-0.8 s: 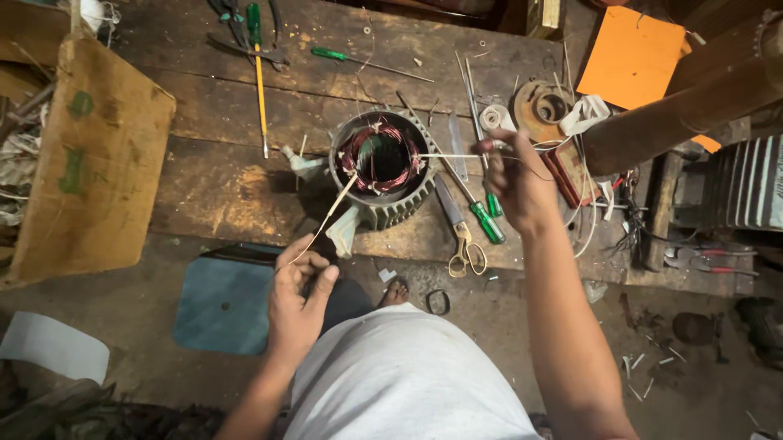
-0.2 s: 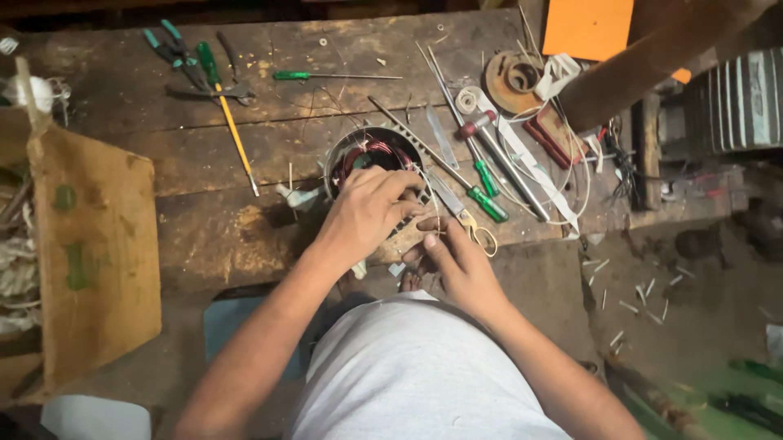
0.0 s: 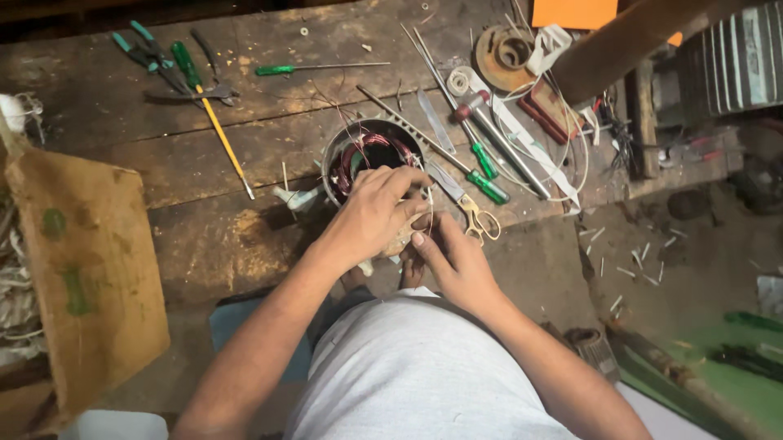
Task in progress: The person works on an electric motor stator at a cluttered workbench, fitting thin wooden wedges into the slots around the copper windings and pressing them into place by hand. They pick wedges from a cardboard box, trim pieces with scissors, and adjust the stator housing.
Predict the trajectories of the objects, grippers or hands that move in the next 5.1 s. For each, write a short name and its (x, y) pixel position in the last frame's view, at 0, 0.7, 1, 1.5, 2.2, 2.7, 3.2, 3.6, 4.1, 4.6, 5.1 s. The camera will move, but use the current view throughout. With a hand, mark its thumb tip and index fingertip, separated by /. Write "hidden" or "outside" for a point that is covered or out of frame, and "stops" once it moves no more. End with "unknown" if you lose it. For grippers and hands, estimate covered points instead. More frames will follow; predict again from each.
teal-handled pliers: (157, 61) (157, 61) (157, 61) (157, 61) (157, 61) (157, 61) (157, 61) (157, 61) (157, 61) (157, 61) (129, 49)
cream-sleeved copper lead wire: (373, 208) (407, 203) (408, 204) (411, 204) (412, 203) hidden hidden hidden hidden hidden (395, 197)
left hand: (421, 204)/(422, 182) (432, 205)/(440, 176) (429, 208)/(439, 176) (432, 208)/(439, 181) (431, 208)/(439, 185) (433, 205)/(444, 185) (433, 205)/(443, 189) (431, 207)/(442, 193) (432, 206)/(441, 189) (437, 202)/(445, 183) (170, 42)/(149, 25)
right hand: (417, 238)/(419, 233) (445, 227)/(454, 207) (436, 224)/(448, 209) (440, 244)/(448, 231) (444, 211)/(440, 214) (449, 223)/(448, 224) (458, 219)/(451, 226) (455, 216)/(451, 228) (458, 222)/(448, 233) (471, 219)/(458, 228) (514, 293)/(513, 296)

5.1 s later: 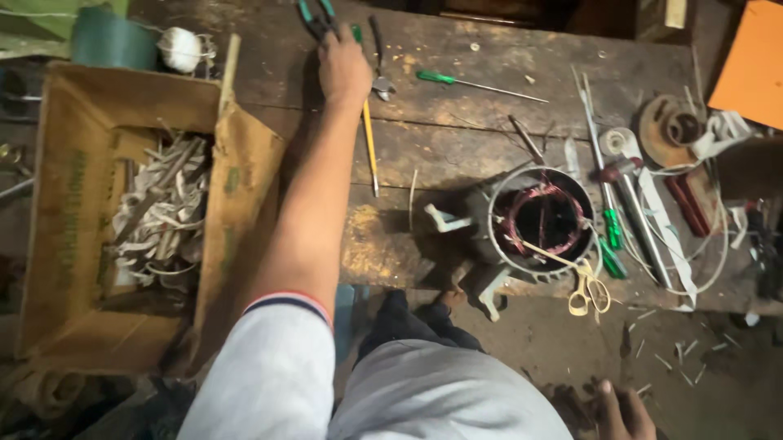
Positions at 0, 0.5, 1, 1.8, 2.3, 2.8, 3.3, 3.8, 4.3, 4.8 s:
teal-handled pliers: (323, 24) (322, 37) (593, 394) (656, 336) (591, 304) (564, 279) (545, 273) (551, 275) (549, 277) (570, 315)
cream-sleeved copper lead wire: (548, 254) (548, 254) (548, 254) (533, 256) (520, 235) (526, 237) (520, 238) (524, 239) (540, 249) (538, 253)
white-sleeved copper lead wire: (593, 240) (593, 240) (593, 240) (551, 243) (561, 239) (571, 234) (562, 242) (569, 242) (584, 252) (584, 252)
left hand: (358, 26)/(347, 5) (340, 33)/(331, 48) (575, 394)/(572, 377) (554, 293)/(558, 283) (549, 288)/(541, 273) (553, 294)/(544, 286) (542, 296)/(536, 285) (546, 298)/(540, 282) (539, 313)/(556, 284) (465, 246)/(457, 244)
right hand: (601, 372)/(594, 372) (645, 364)/(644, 368) (609, 383)/(627, 351) (656, 359)/(666, 328) (599, 327)/(592, 290) (588, 306)/(577, 270) (548, 295)/(548, 279) (557, 300)/(546, 276) (541, 291)/(549, 282) (571, 336)/(574, 312)

